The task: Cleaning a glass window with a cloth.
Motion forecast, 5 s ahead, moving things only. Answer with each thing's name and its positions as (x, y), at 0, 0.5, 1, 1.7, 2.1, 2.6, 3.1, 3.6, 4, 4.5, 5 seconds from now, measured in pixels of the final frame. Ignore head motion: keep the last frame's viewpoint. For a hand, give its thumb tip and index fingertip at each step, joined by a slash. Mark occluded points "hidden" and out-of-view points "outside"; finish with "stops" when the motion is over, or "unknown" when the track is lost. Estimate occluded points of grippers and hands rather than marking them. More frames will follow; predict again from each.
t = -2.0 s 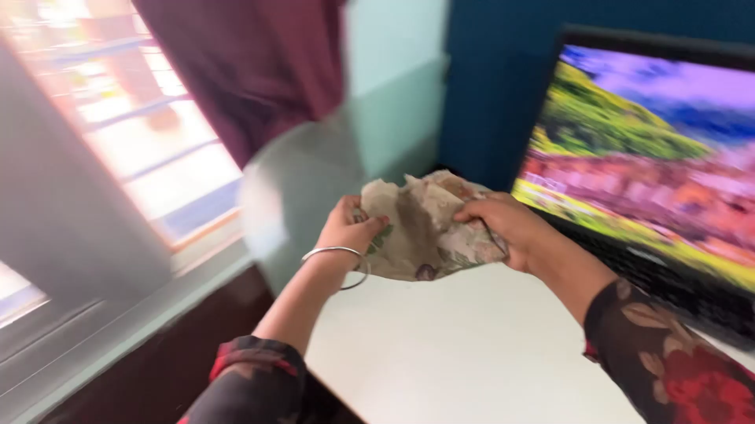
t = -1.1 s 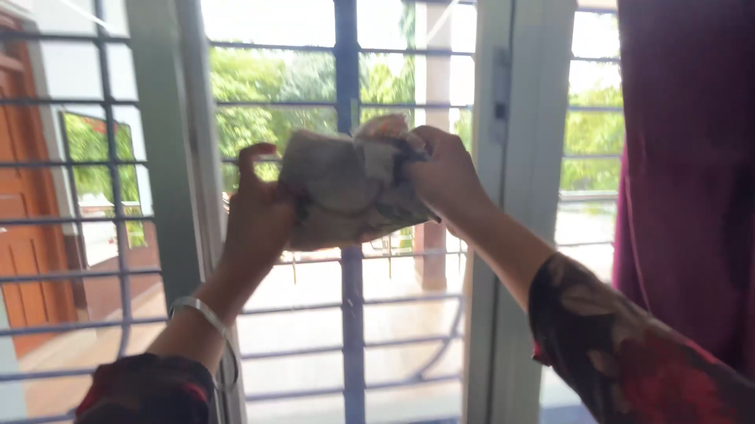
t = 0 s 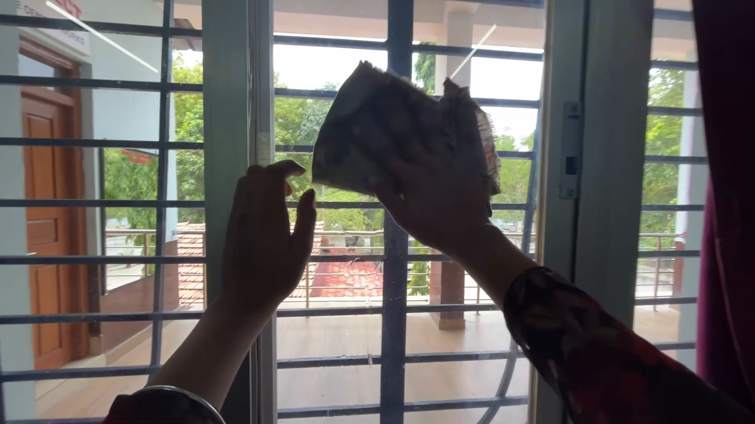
beige floral cleaning cloth: (403, 135) (378, 235) (355, 224) (357, 262) (385, 142) (363, 113) (376, 44) outside outside outside outside
left hand: (309, 194)/(298, 176) (261, 243)/(224, 191) (263, 232)/(203, 186) (245, 228)/(221, 208) (253, 233)/(236, 217) (273, 130)/(226, 121) (283, 25)/outside outside outside outside outside
right hand: (365, 177)/(355, 127) (346, 252)/(339, 240) (319, 251)/(291, 235) (336, 274)/(321, 239) (335, 161)/(343, 120) (313, 118)/(297, 74) (323, 45)/outside outside outside outside outside

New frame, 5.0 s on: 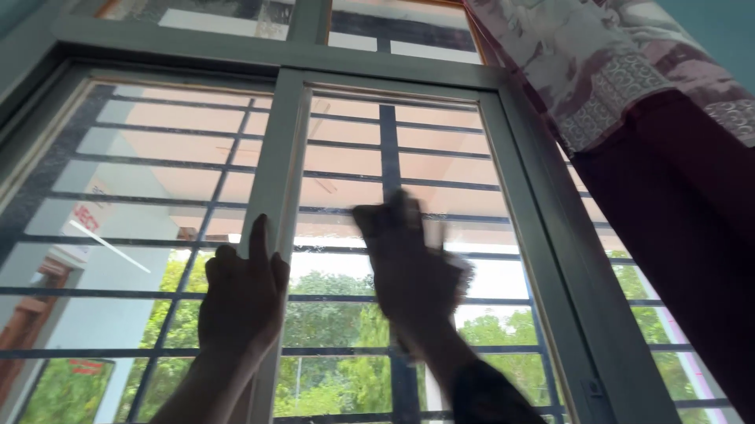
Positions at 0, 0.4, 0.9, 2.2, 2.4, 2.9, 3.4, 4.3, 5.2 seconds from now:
beige floral cleaning cloth: (410, 259) (513, 289) (363, 300) (436, 363) (430, 372) (442, 377) (440, 375) (427, 383) (453, 375)
left hand: (277, 257)/(252, 215) (273, 260)/(245, 217) (272, 260)/(243, 214) (242, 332)/(239, 273) (229, 344)/(233, 282) (231, 363)/(236, 294) (231, 404)/(242, 309) (234, 419)/(243, 321) (279, 415)/(254, 303)
right hand: (384, 244)/(358, 211) (479, 260)/(487, 221) (317, 294)/(316, 257) (373, 349)/(366, 301) (371, 378)/(363, 319) (380, 374)/(372, 319) (375, 371)/(370, 317) (366, 379)/(364, 321) (385, 365)/(385, 309)

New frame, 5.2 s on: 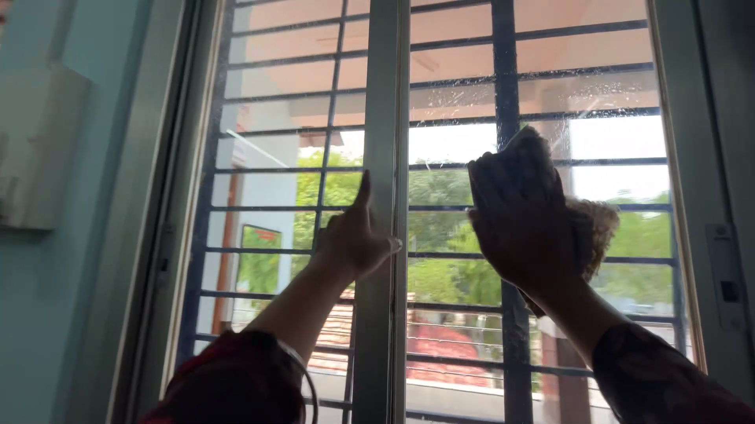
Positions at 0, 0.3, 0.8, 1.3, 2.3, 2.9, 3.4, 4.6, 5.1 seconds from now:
beige floral cleaning cloth: (537, 218) (544, 270) (484, 225) (457, 217) (502, 230) (471, 214) (619, 219) (476, 231) (620, 254)
left hand: (397, 247)/(369, 171) (413, 228)/(365, 182) (400, 229)/(345, 196) (418, 176)/(364, 131) (396, 166)/(367, 129) (398, 169)/(370, 136) (395, 170)/(368, 136) (386, 180)/(367, 144) (385, 178)/(359, 142)
right hand: (476, 211)/(476, 167) (480, 259)/(488, 203) (446, 202)/(444, 156) (414, 195)/(418, 153) (476, 212)/(489, 173) (435, 194)/(446, 169) (587, 204)/(594, 192) (439, 216)/(457, 198) (570, 239)/(567, 220)

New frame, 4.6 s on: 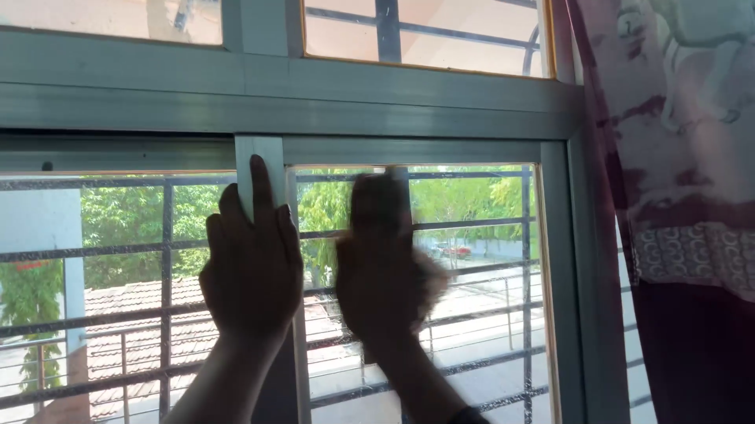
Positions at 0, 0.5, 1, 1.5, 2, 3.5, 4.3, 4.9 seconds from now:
beige floral cleaning cloth: (389, 259) (516, 273) (378, 338) (320, 286) (351, 347) (499, 379) (321, 384) outside
left hand: (280, 209)/(249, 161) (279, 208)/(234, 156) (299, 248)/(254, 197) (254, 290)/(205, 251) (244, 293)/(197, 260) (251, 303)/(219, 262) (245, 299)/(204, 273) (239, 302)/(199, 269)
right hand: (346, 244)/(363, 221) (473, 259)/(470, 241) (325, 350)/(326, 289) (270, 266)/(280, 213) (316, 321)/(318, 271) (493, 345)/(525, 315) (269, 374)/(292, 321) (489, 399)/(519, 366)

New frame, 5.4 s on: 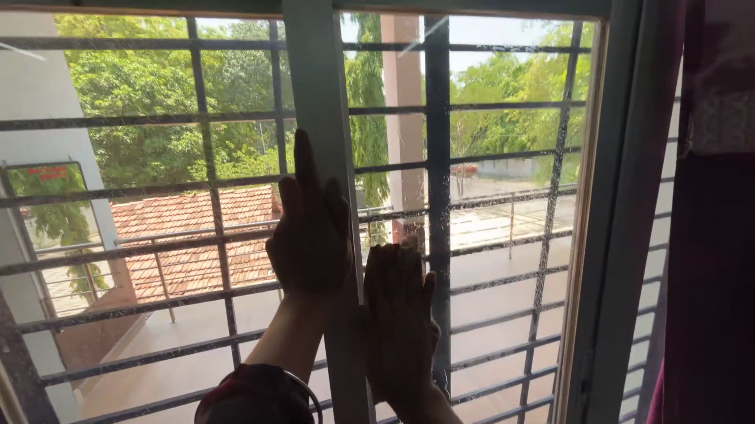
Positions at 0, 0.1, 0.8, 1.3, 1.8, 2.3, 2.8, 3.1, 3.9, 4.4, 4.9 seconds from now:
beige floral cleaning cloth: (399, 309) (396, 314) (295, 210) (228, 165) (199, 147) (194, 197) (81, 162) (196, 186) (97, 177) (163, 183) (10, 230)
left hand: (334, 183)/(300, 138) (335, 190)/(301, 145) (254, 170)/(270, 171) (198, 130)/(173, 142) (243, 149)/(212, 142) (246, 166)/(214, 135) (173, 120)/(126, 72) (278, 139)/(241, 105) (157, 147)/(95, 109) (234, 135)/(225, 114) (80, 177)/(17, 140)
right hand: (370, 302)/(392, 255) (357, 308)/(378, 256) (275, 186)/(286, 144) (239, 169)/(234, 118) (295, 152)/(282, 89) (301, 161)/(296, 99) (304, 161)/(292, 100) (291, 164)/(293, 99) (301, 166)/(288, 105) (304, 164)/(287, 111) (296, 169)/(281, 110)

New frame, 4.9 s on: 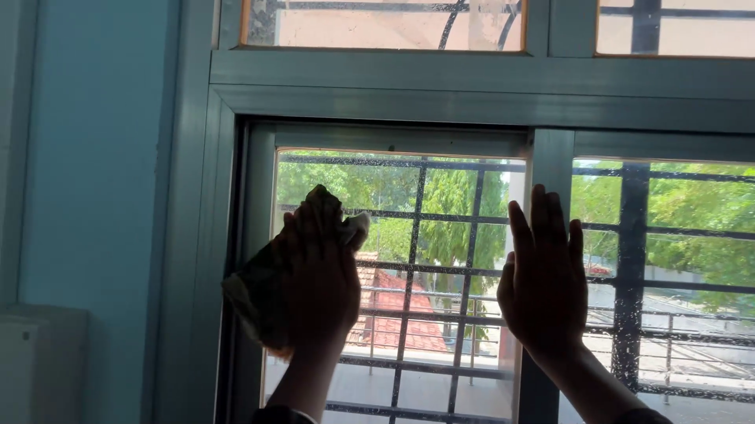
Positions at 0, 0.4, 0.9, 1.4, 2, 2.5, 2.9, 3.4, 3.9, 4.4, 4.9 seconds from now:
beige floral cleaning cloth: (295, 269) (412, 250) (427, 394) (394, 272) (374, 303) (339, 299) (396, 309) (270, 308) (371, 318) (409, 392) (347, 291)
left hand: (344, 236)/(314, 205) (465, 256)/(430, 210) (482, 345)/(479, 308) (447, 252)/(451, 211) (420, 284)/(425, 245) (372, 262)/(354, 226) (444, 287)/(450, 248) (299, 278)/(293, 236) (408, 284)/(396, 244) (466, 394)/(481, 360) (387, 267)/(399, 228)
right hand: (517, 254)/(518, 202) (514, 252)/(511, 199) (511, 251)/(506, 206) (507, 251)/(495, 210) (510, 241)/(502, 211) (508, 254)/(498, 215) (495, 251)/(482, 217) (494, 247)/(484, 222) (499, 252)/(483, 225) stops

